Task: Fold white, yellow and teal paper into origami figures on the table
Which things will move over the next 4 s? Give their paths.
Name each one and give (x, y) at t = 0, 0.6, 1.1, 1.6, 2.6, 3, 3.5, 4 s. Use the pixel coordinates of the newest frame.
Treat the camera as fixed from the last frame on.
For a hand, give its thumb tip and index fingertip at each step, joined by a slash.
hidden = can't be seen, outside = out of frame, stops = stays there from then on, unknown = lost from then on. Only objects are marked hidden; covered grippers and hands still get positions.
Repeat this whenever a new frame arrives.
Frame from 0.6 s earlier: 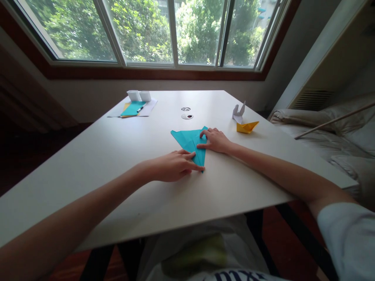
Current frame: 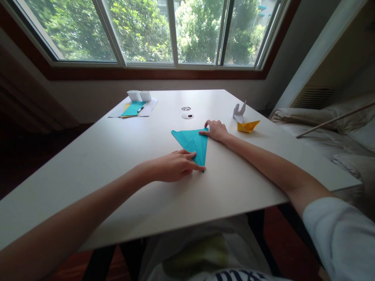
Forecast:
teal folded paper airplane: (195, 143) (195, 143) (195, 142) (193, 142) (194, 144) (195, 142) (199, 145) (204, 148)
left hand: (191, 170)/(205, 170) (191, 169)/(206, 170) (192, 171)/(206, 170) (190, 170)/(205, 170) (194, 169)/(205, 166) (195, 157)/(194, 157) (188, 152)/(189, 152) (187, 152)/(190, 153)
right hand: (199, 132)/(206, 127) (203, 126)/(210, 124) (205, 125)/(210, 124) (207, 124)/(210, 124) (207, 148)/(201, 146) (206, 151)/(201, 148) (201, 159)/(196, 155) (202, 159)/(196, 156)

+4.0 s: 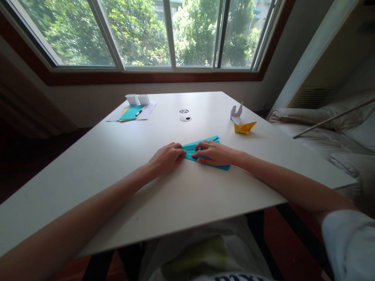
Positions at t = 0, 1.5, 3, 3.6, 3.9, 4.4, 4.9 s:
teal folded paper airplane: (200, 151) (211, 160) (196, 148) (199, 143) (200, 143) (201, 149) (201, 148)
left hand: (184, 155)/(187, 156) (191, 162)/(194, 160) (180, 151)/(183, 150) (190, 169)/(199, 162) (192, 174)/(202, 167) (195, 177)/(204, 171) (195, 177)/(205, 171)
right hand: (199, 161)/(193, 158) (204, 146)/(215, 146) (201, 144)/(200, 146) (201, 154)/(196, 144) (200, 158)/(192, 148) (199, 150)/(191, 142) unknown

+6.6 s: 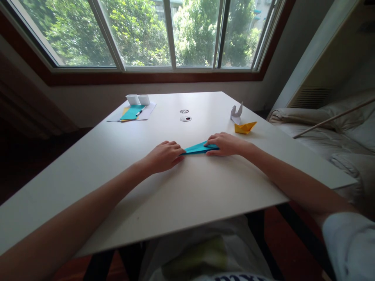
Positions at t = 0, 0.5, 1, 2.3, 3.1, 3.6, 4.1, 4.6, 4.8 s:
teal folded paper airplane: (201, 148) (198, 149) (196, 153) (210, 151) (210, 149) stops
left hand: (183, 157)/(185, 155) (179, 154)/(185, 156) (180, 155)/(182, 159) (168, 157)/(166, 161) (198, 170)/(201, 155) (197, 167)/(198, 157) (196, 165)/(197, 153) (197, 165)/(195, 149) (197, 165)/(195, 150)
right hand: (207, 154)/(205, 147) (204, 151)/(206, 151) (201, 151)/(201, 154) (221, 147)/(224, 147) (220, 145)/(221, 145) (219, 143)/(218, 143) (219, 144)/(219, 145) (216, 144)/(220, 146) (215, 146)/(218, 146)

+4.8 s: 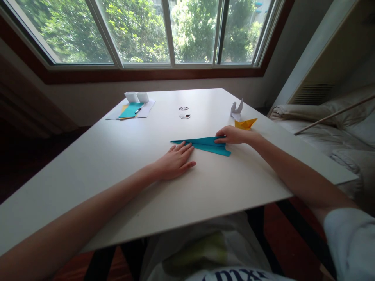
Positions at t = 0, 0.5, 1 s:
right hand: (215, 143)/(218, 143) (207, 141)/(212, 142) (206, 141)/(207, 139)

